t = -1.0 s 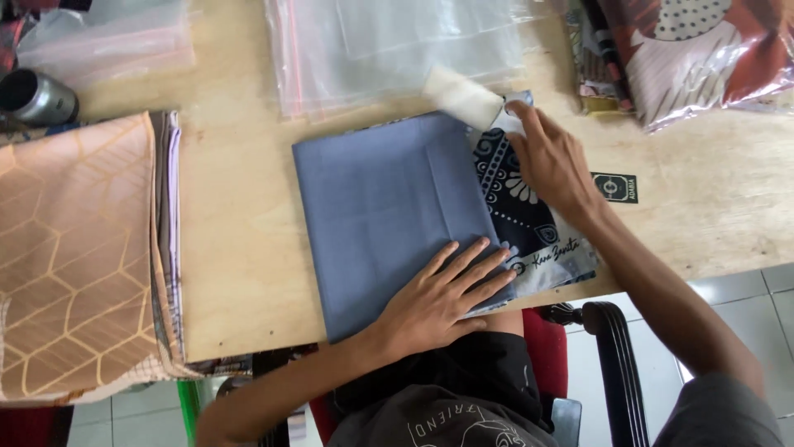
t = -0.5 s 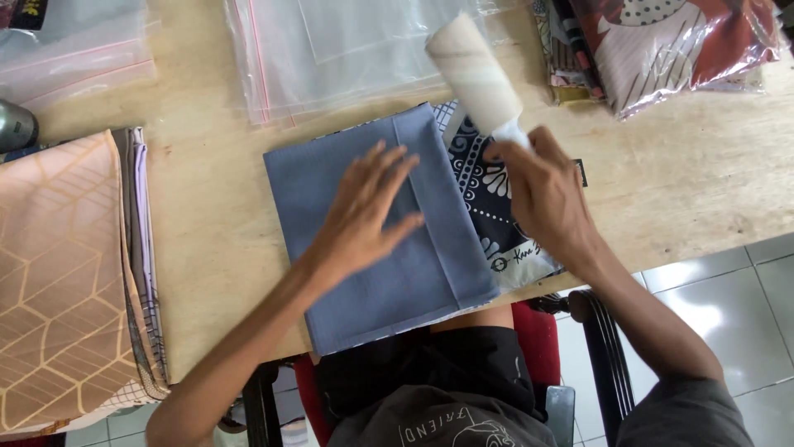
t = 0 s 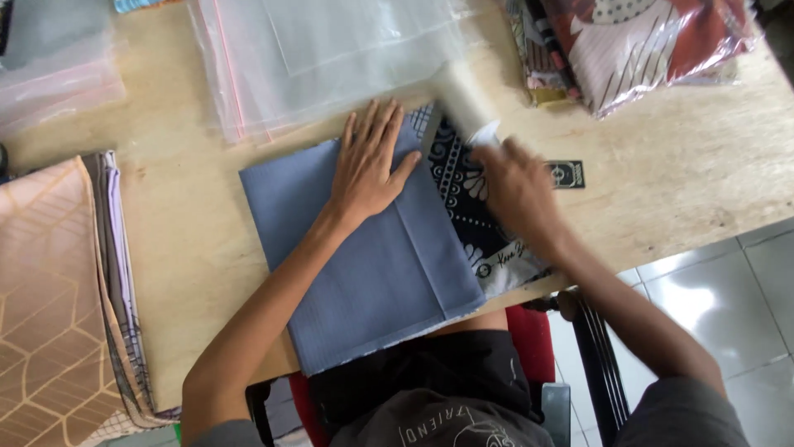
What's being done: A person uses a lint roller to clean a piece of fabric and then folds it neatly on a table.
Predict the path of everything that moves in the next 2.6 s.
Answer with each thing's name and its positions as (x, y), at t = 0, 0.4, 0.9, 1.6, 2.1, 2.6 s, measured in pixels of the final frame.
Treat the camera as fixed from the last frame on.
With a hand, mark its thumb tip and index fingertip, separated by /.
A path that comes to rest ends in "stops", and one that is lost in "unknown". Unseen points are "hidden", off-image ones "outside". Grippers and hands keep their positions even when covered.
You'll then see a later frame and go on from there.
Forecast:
white lint roller: (471, 114) (445, 160) (482, 270) (512, 259) (462, 211) (395, 118)
left hand: (419, 151)/(404, 108) (414, 148)/(406, 105) (408, 145)/(405, 102) (406, 146)/(403, 104) (477, 322)/(490, 281) (482, 361)/(499, 302)
right hand: (491, 164)/(475, 161) (475, 208)/(457, 206) (527, 321)/(498, 307) (536, 321)/(515, 306) (505, 230)/(500, 207) (436, 123)/(428, 106)

